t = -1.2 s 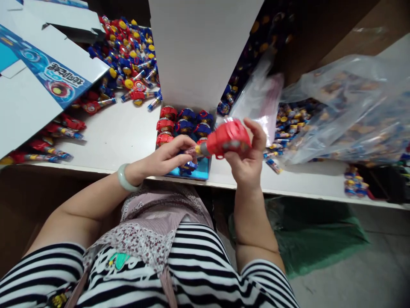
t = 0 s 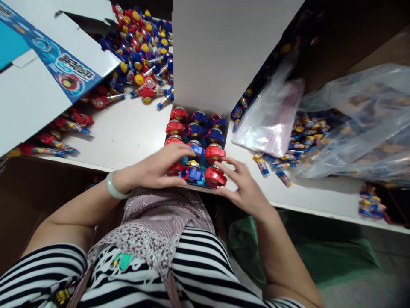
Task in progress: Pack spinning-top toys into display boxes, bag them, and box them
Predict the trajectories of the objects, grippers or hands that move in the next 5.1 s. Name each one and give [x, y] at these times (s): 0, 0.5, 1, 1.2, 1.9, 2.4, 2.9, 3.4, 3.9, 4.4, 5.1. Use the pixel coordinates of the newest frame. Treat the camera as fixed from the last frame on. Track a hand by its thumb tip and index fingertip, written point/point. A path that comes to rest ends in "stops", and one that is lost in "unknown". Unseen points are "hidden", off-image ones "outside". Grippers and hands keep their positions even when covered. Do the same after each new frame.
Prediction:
blue display box of toys: [196, 137] [201, 125] [199, 142] [198, 141] [196, 142] [193, 139] [155, 126] [184, 133] [184, 144] stops
clear plastic bag: [269, 115] [269, 115] [269, 115] [269, 115] [269, 115] [269, 115] [269, 115] [269, 115] [269, 115] [269, 115] [285, 106]
left hand: [185, 178]/[190, 156] outside/[183, 58] [174, 131]/[173, 109] [173, 141]/[172, 121] [160, 140]/[165, 127] [164, 95]/[172, 106] [116, 144]/[123, 147] [135, 119]/[148, 121] [147, 173]/[148, 162] [130, 148]/[132, 143] [137, 132]/[138, 131]
right hand: [216, 186]/[217, 163] [344, 26]/[254, 86] [233, 144]/[233, 119] [228, 153]/[228, 131] [231, 167]/[227, 150] [213, 178]/[210, 172] [198, 124]/[199, 124] [225, 143]/[224, 141] [209, 126]/[205, 129] [270, 128]/[269, 128] [266, 108]/[273, 110]

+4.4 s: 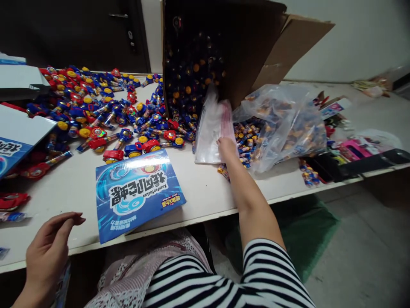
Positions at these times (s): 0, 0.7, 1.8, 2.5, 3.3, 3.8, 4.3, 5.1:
blue display box of toys: [138, 193] [138, 193] [138, 193] [138, 193] [138, 193] [149, 192] [156, 192] [146, 187]
clear plastic bag: [213, 130] [211, 132] [140, 108] [99, 123] hidden hidden [138, 132] [138, 134]
left hand: [75, 220]/[78, 213] [76, 202]/[79, 199] unknown
right hand: [217, 141]/[217, 142] [207, 129]/[213, 128] [86, 102]/[91, 117] [109, 86]/[101, 57] unknown

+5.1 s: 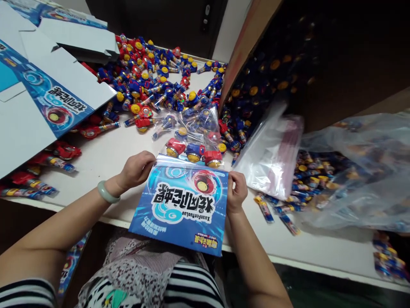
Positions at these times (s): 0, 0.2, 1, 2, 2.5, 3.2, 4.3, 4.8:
clear plastic bag: [190, 137] [192, 138] [189, 149] [178, 179] [168, 214] [169, 216] [169, 234] [166, 258]
left hand: [153, 162]/[156, 162] [152, 166]/[156, 165] [150, 176]/[152, 173] unknown
right hand: [229, 175]/[224, 175] [232, 182]/[228, 181] [216, 199]/[217, 189] [213, 228]/[209, 227] [210, 253]/[206, 250] [195, 264]/[189, 256] [229, 276]/[235, 271] outside

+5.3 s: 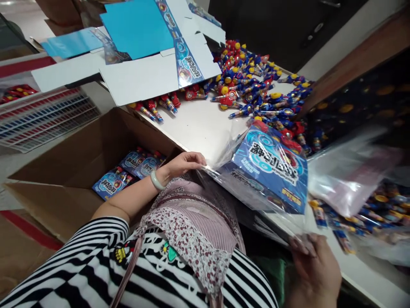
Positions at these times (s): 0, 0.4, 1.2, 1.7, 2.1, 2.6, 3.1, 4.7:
clear plastic bag: [259, 180] [264, 174] [245, 182] [258, 184] [255, 184] [255, 186] [255, 187] [255, 180]
left hand: [203, 168]/[199, 165] [207, 163]/[208, 165] [202, 163]/[197, 161] [192, 171]/[189, 167] [186, 160]/[194, 181] [188, 167]/[201, 188] [198, 193]/[196, 186] [198, 168]/[201, 157]
right hand: [313, 229]/[315, 243] [207, 162]/[207, 163] unknown

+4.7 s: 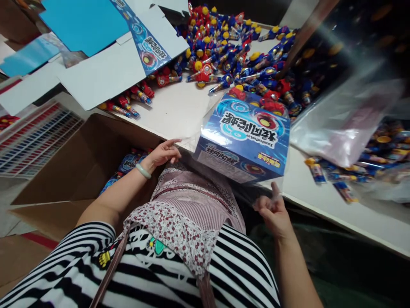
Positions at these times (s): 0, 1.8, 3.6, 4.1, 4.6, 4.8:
blue display box of toys: [245, 137] [245, 137] [50, 169] [113, 182] [56, 119] [56, 119]
clear plastic bag: [238, 150] [244, 121] [58, 170] [114, 183] [56, 119] [56, 119]
left hand: [178, 153]/[183, 141] [195, 122]/[195, 123] [71, 160]/[73, 164] [125, 177]/[125, 180] [126, 138]/[132, 142] [141, 43]/[143, 44]
right hand: [257, 205]/[266, 182] [284, 154]/[279, 152] [112, 177]/[112, 178] [139, 157]/[144, 162] [171, 116]/[176, 119] [175, 67]/[176, 68]

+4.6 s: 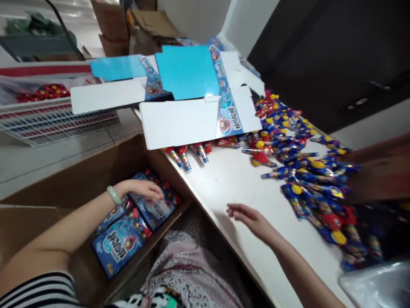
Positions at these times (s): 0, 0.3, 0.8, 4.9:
blue and white display box blank: [202, 94] [202, 94] [210, 101] outside
left hand: [163, 201]/[162, 200] [228, 120]/[227, 119] [241, 98]/[234, 101] [324, 268]/[326, 240]
right hand: [231, 213]/[227, 207] [242, 147]/[241, 147] [235, 132]/[231, 134] unknown

